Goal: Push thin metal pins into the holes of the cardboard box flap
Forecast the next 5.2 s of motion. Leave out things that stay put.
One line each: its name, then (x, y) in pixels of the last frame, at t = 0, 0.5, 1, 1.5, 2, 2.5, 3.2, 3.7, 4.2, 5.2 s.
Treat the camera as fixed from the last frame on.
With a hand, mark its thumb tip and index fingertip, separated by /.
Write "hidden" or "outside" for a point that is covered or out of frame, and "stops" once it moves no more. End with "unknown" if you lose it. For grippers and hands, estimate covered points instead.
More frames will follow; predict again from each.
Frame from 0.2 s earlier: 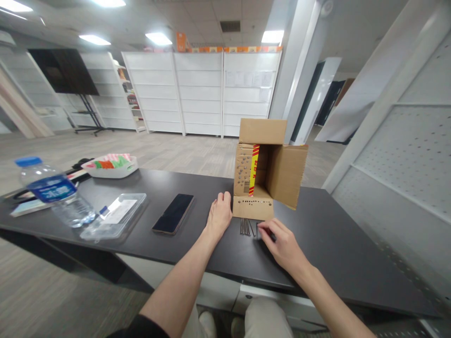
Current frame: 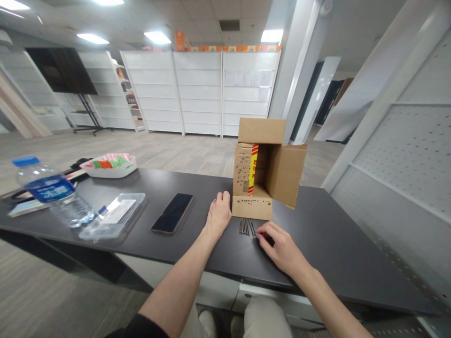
right hand: (261, 234)/(257, 237) (259, 237)/(256, 239) (260, 236)/(255, 236) (259, 238)/(251, 235) (258, 238)/(249, 234) (259, 239)/(250, 238) (258, 239)/(247, 232) (259, 239)/(248, 232) (259, 238)/(249, 231) (263, 204)/(261, 200)

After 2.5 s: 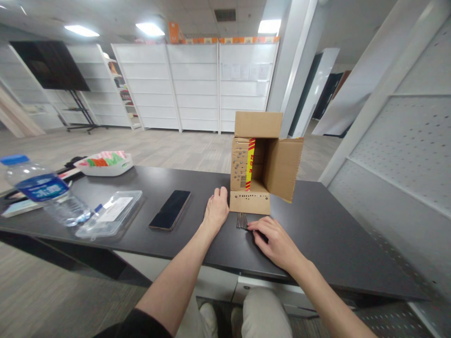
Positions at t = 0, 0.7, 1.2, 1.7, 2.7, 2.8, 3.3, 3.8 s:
right hand: (256, 233)/(247, 232) (255, 233)/(244, 227) (256, 233)/(246, 227) (257, 232)/(246, 226) (260, 199)/(259, 196) (260, 199)/(258, 196) stops

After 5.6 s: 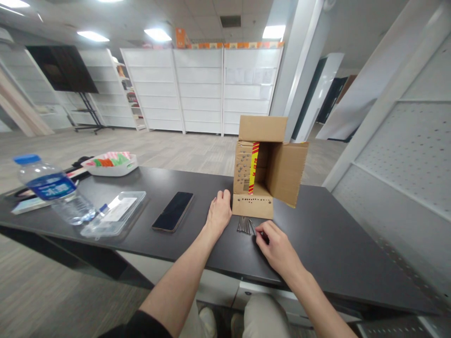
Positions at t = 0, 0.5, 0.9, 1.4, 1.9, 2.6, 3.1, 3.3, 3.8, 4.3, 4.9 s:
right hand: (259, 233)/(256, 236) (256, 235)/(252, 237) (256, 235)/(252, 237) (256, 236)/(251, 237) (246, 245)/(239, 227) (246, 246)/(239, 229) (245, 246)/(238, 228) (245, 246)/(237, 227) (239, 243)/(235, 225) (244, 240)/(239, 228) (243, 243)/(236, 230)

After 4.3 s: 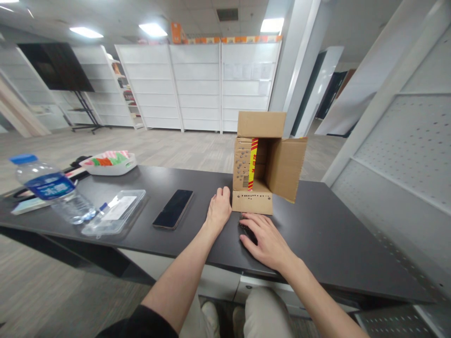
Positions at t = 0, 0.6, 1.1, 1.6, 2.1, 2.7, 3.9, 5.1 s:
right hand: (243, 236)/(239, 224) (242, 239)/(236, 226) (248, 226)/(244, 216) (256, 224)/(249, 217) (259, 230)/(249, 224) (257, 230)/(249, 225) (255, 232)/(247, 228) (253, 229)/(247, 228)

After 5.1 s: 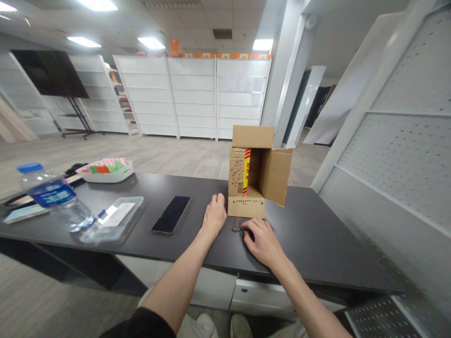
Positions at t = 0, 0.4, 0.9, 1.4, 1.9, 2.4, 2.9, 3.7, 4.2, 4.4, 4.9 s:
thin metal pin: hidden hidden hidden hidden hidden hidden hidden hidden hidden (236, 213) (241, 197)
right hand: (247, 232)/(242, 231) (248, 231)/(242, 230) (244, 230)/(240, 225) (234, 227)/(230, 219) (238, 230)/(230, 221) (234, 230)/(231, 224) (232, 230)/(231, 223) (233, 227)/(232, 225) (234, 221)/(231, 223) (237, 213)/(233, 215) (243, 195)/(240, 196)

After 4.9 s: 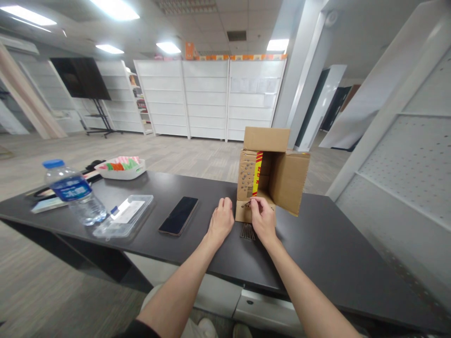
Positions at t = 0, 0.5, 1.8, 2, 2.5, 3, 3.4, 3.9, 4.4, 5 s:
right hand: (253, 200)/(250, 200) (254, 203)/(250, 202) (249, 206)/(245, 206) (248, 206)/(245, 207) (249, 208)/(245, 209) (249, 208)/(245, 208) (249, 215)/(245, 213) (246, 229)/(244, 224) (243, 234)/(242, 228) (241, 236)/(241, 229)

